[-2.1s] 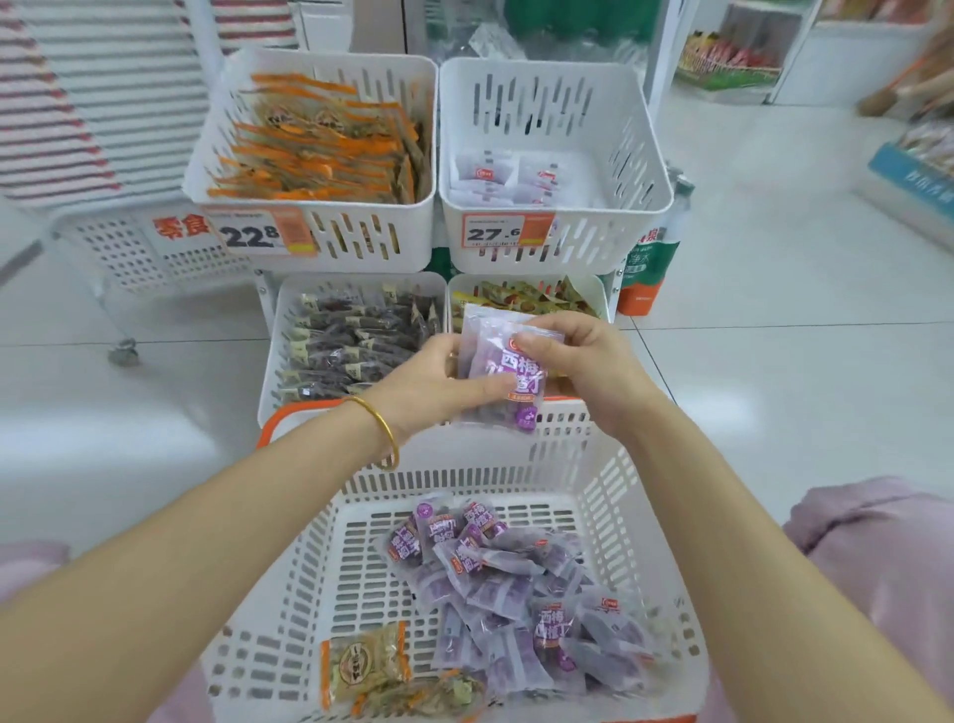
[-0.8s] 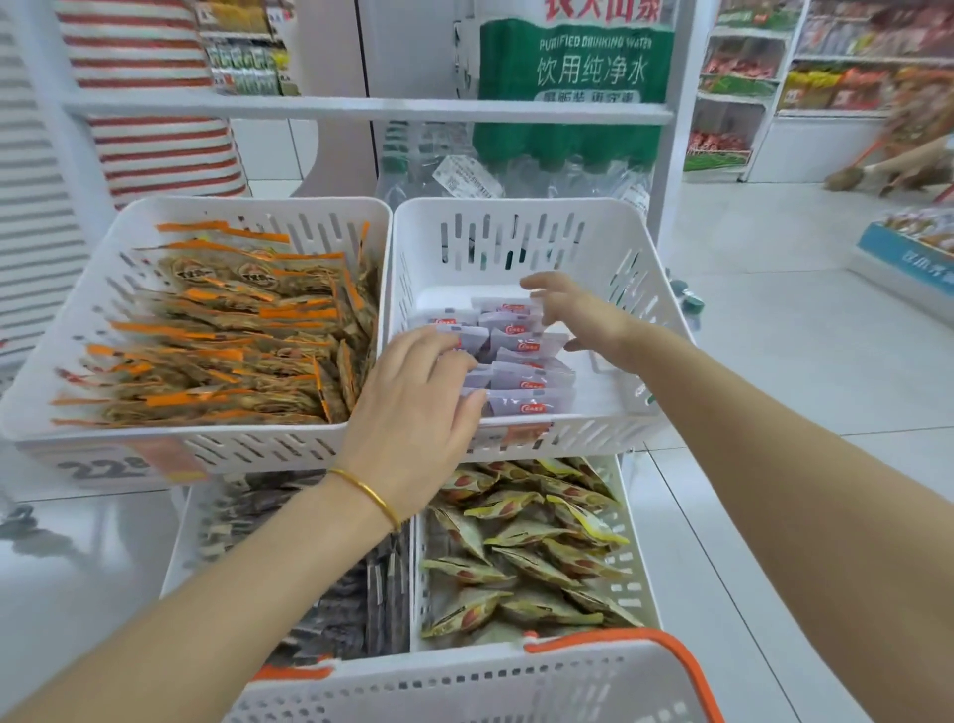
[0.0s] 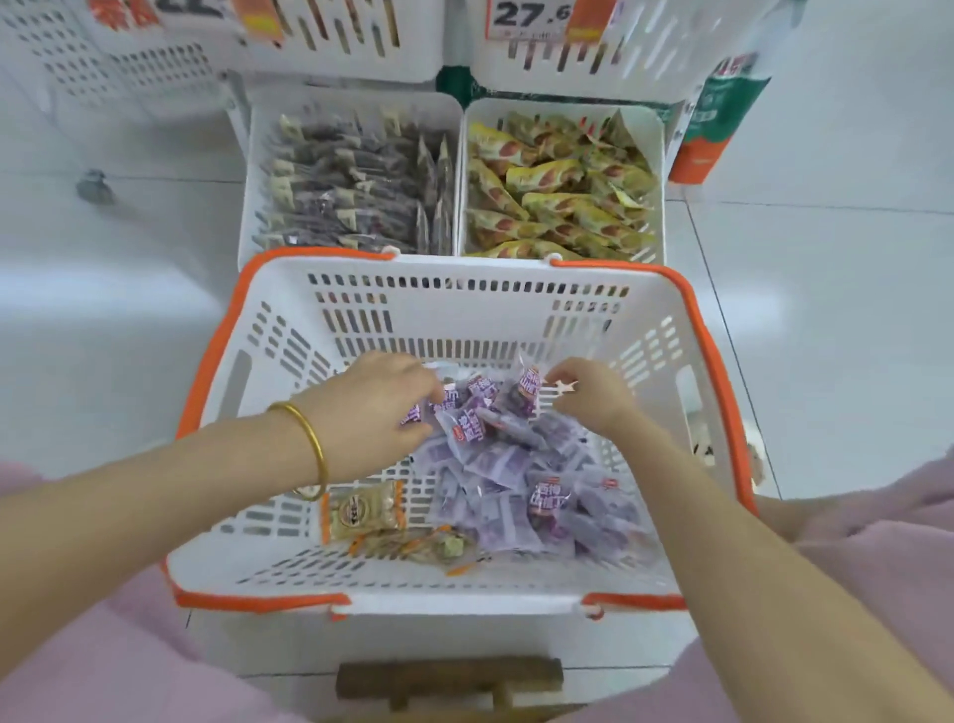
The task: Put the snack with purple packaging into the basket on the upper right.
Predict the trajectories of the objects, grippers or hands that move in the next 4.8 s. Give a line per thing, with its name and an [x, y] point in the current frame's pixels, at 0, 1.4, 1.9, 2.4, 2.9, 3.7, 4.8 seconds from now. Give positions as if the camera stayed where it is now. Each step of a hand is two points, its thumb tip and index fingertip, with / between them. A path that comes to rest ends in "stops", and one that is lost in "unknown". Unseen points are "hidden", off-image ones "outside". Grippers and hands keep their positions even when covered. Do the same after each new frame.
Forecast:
purple snack packet: [520, 391] [474, 277] [471, 274] [421, 225] [474, 205] outside hidden
purple snack packet: hidden hidden [541, 195] [492, 196] [474, 205] outside hidden
left hand: [439, 413]/[452, 389] [495, 311]/[477, 278] [486, 299]/[497, 286] [388, 160]/[465, 203] [494, 248]/[468, 192] [646, 10]/outside [403, 383]/[413, 359]
right hand: [562, 399]/[549, 380] [500, 226]/[477, 242] [573, 146]/[561, 168] [521, 139]/[523, 148] [495, 157]/[511, 79] outside [477, 422]/[458, 400]

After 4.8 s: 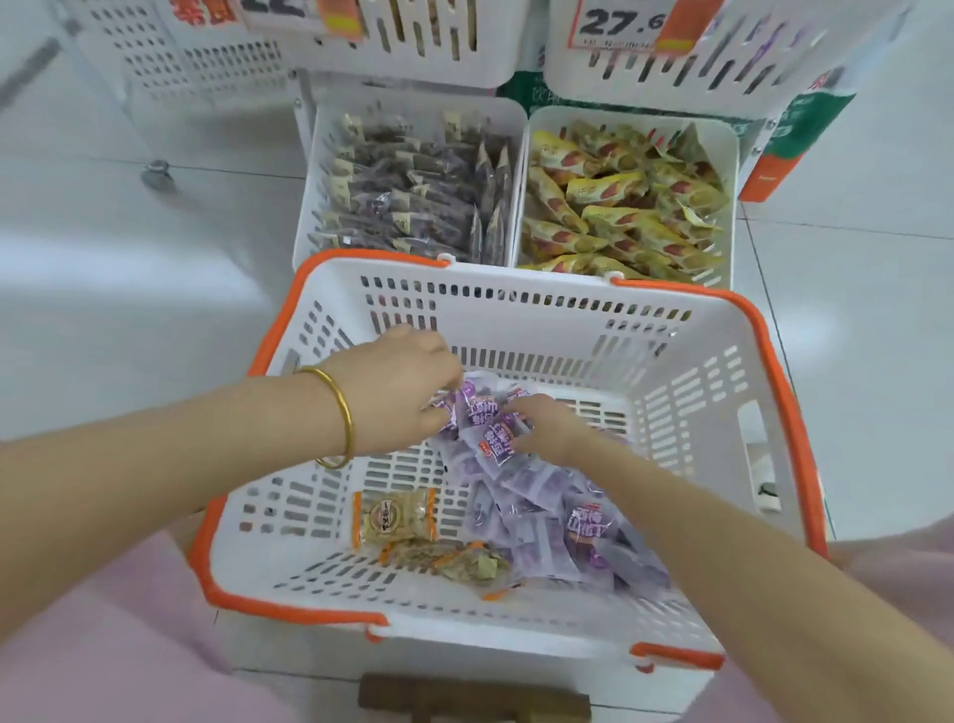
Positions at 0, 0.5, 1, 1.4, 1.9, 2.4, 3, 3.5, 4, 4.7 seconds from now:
purple snack packet: [495, 443] [524, 407] [537, 398] [542, 314] [611, 253] [646, 128] outside hidden hidden hidden
purple snack packet: hidden hidden [447, 402] [480, 322] [524, 269] [613, 153] outside hidden hidden hidden
left hand: [457, 400]/[466, 374] [456, 413]/[469, 391] [458, 405]/[468, 381] [503, 289]/[502, 304] [562, 210]/[588, 234] [653, 227]/[604, 95] outside outside [538, 411]/[553, 362] [505, 444]/[508, 412]
right hand: [518, 439]/[499, 414] [514, 412]/[536, 410] [523, 388]/[534, 393] [544, 281]/[515, 289] [602, 206]/[611, 213] [641, 109]/outside outside outside [619, 378]/[587, 379] [537, 447]/[547, 443]

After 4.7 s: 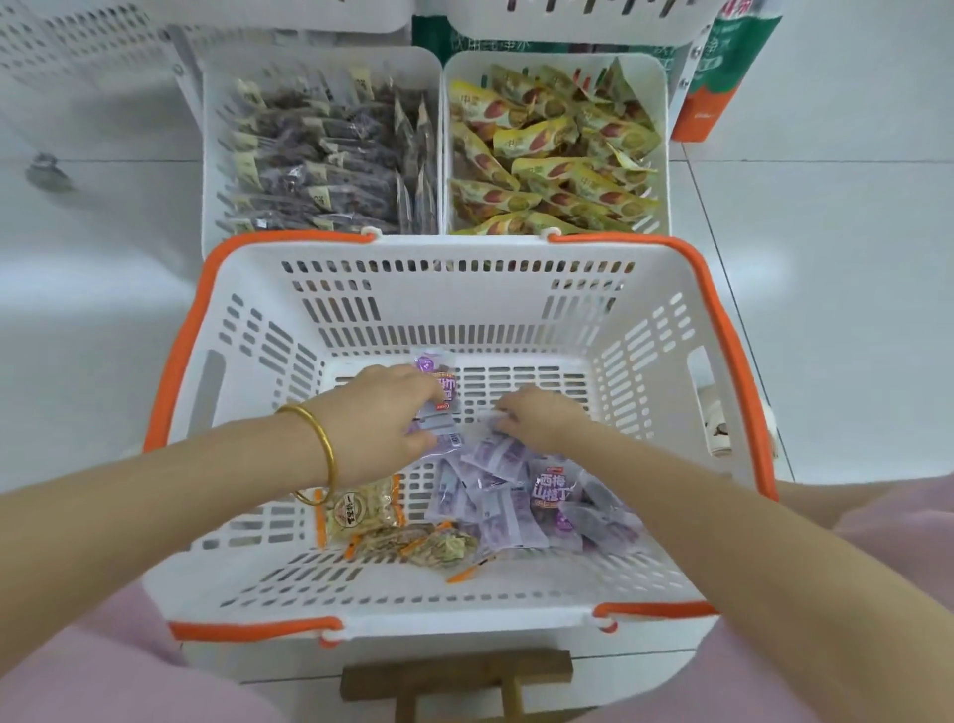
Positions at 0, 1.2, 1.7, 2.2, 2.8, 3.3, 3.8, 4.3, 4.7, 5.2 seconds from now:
purple snack packets: [489, 432] [458, 283] [459, 252] outside outside hidden hidden hidden hidden hidden
purple snack packet: hidden hidden hidden hidden hidden hidden [578, 468] [592, 472] [525, 434] [486, 400]
purple snack packet: hidden hidden hidden hidden hidden hidden hidden hidden [612, 500] [634, 468]
left hand: [446, 423]/[450, 388] [444, 316]/[421, 275] [433, 170]/[455, 232] outside outside [565, 28]/[552, 35] [472, 420]/[483, 404] [511, 437]/[517, 391] [524, 454]/[487, 437] [490, 413]/[499, 402]
right hand: [494, 419]/[505, 413] [500, 244]/[495, 259] [483, 199]/[488, 216] outside outside outside [590, 488]/[577, 432] [599, 456]/[598, 437] [571, 395]/[567, 390] [623, 418]/[635, 420]

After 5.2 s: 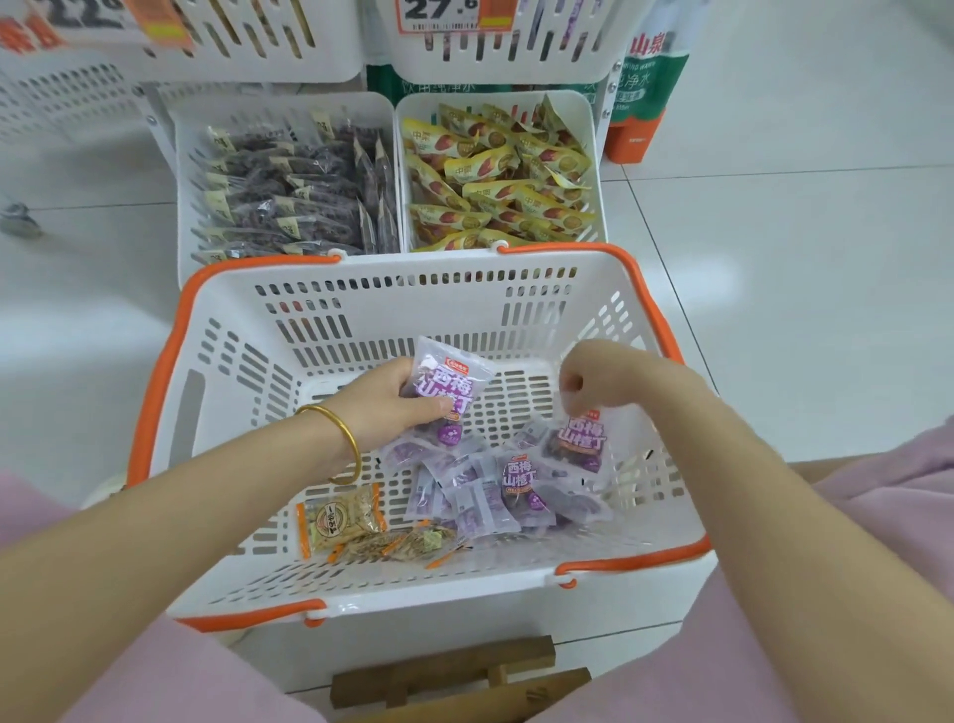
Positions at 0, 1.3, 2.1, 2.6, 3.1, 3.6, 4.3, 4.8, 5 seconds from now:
purple snack packet: [446, 391] outside outside outside hidden hidden hidden hidden hidden
purple snack packet: [581, 441] outside outside outside hidden hidden hidden hidden hidden
purple snack packet: hidden hidden hidden hidden [519, 442] [475, 419] [380, 389] [375, 373] [386, 362]
purple snack packet: hidden hidden hidden hidden hidden hidden hidden [478, 412] [457, 344]
left hand: [452, 403]/[459, 393] [487, 46]/outside outside [410, 262]/[407, 228] [396, 415]/[403, 366] [413, 420]/[408, 358] [398, 393]/[411, 382] [381, 380]/[381, 372] [387, 340]/[396, 345]
right hand: [575, 404]/[583, 403] outside outside [478, 214]/[449, 181] [517, 447]/[524, 428] [486, 393]/[492, 384] [490, 537]/[449, 482] [473, 379]/[468, 389] [464, 312]/[461, 320]

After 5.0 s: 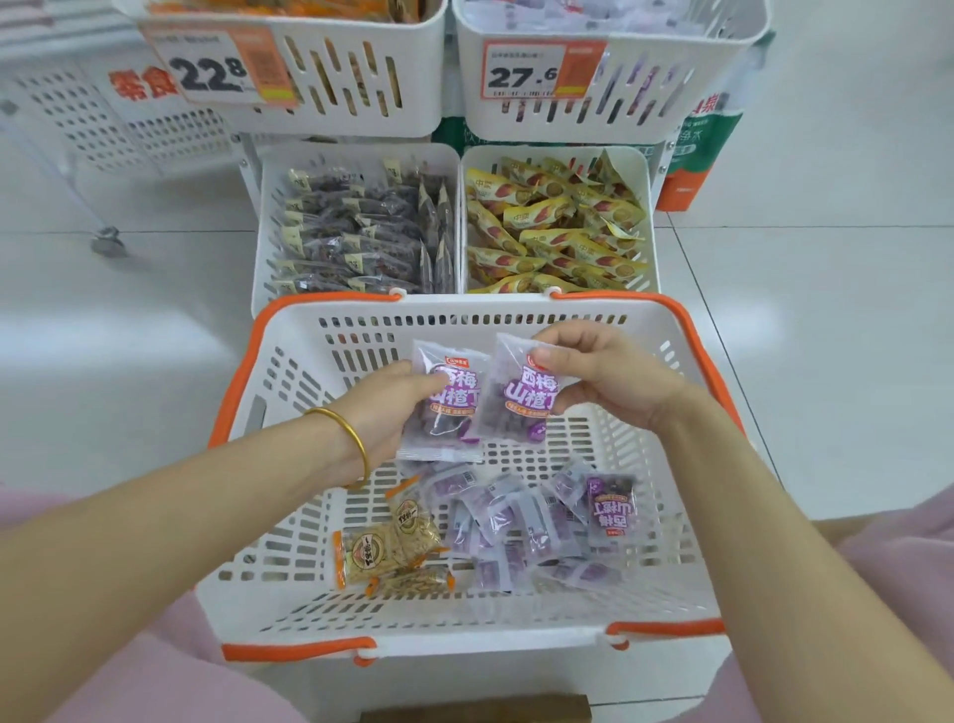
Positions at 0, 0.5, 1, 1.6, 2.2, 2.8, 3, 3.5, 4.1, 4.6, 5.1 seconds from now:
purple snack packet: [446, 400] [485, 353] outside outside hidden hidden hidden hidden hidden hidden hidden
purple snack packet: [522, 389] [491, 352] outside outside hidden hidden hidden hidden hidden hidden hidden
purple snack packets: hidden hidden hidden hidden hidden hidden [551, 487] [456, 416] [472, 394] [515, 317] [514, 230]
purple snack packet: hidden hidden hidden hidden hidden hidden [461, 420] [439, 423] [414, 426] [452, 309] [473, 282]
left hand: [451, 379]/[455, 383] [509, 376]/[494, 337] outside outside [513, 381]/[515, 363] [494, 466]/[496, 445] [478, 483]/[480, 465] [433, 482]/[438, 465] [415, 443]/[406, 426] [444, 320]/[437, 325] [465, 224]/[461, 225]
right hand: [531, 359]/[526, 366] [491, 310]/[485, 288] outside outside [583, 358]/[553, 347] [593, 510]/[599, 496] [548, 481]/[563, 470] [458, 429]/[469, 423] [465, 417]/[461, 400] [528, 345]/[506, 315] [525, 193]/[521, 216]

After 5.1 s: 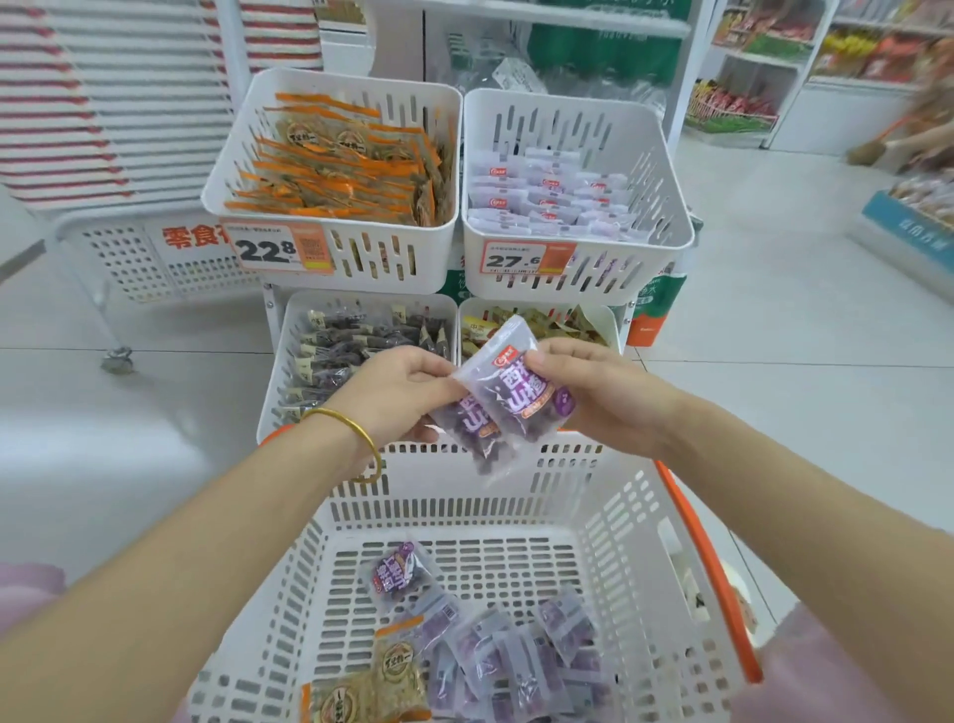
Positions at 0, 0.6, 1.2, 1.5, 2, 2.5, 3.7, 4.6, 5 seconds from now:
purple snack packets: [511, 388] [491, 323] [620, 115] [594, 158] [614, 146] [606, 153] [586, 180] hidden hidden
purple snack packet: [474, 425] [481, 327] [618, 122] [592, 164] hidden hidden hidden hidden hidden
left hand: [471, 380]/[466, 379] [514, 350]/[473, 284] [573, 183]/[560, 128] [571, 189]/[564, 145] [558, 190]/[553, 147] [557, 197]/[551, 157] [517, 202]/[537, 190] [533, 187]/[549, 172] [441, 497]/[463, 478]
right hand: [522, 363]/[518, 378] [500, 307]/[512, 280] [618, 123]/[633, 72] [606, 158]/[597, 131] [647, 104]/[637, 112] [630, 137]/[623, 123] [602, 171]/[598, 174] [654, 157]/[628, 129] [523, 486]/[504, 479]

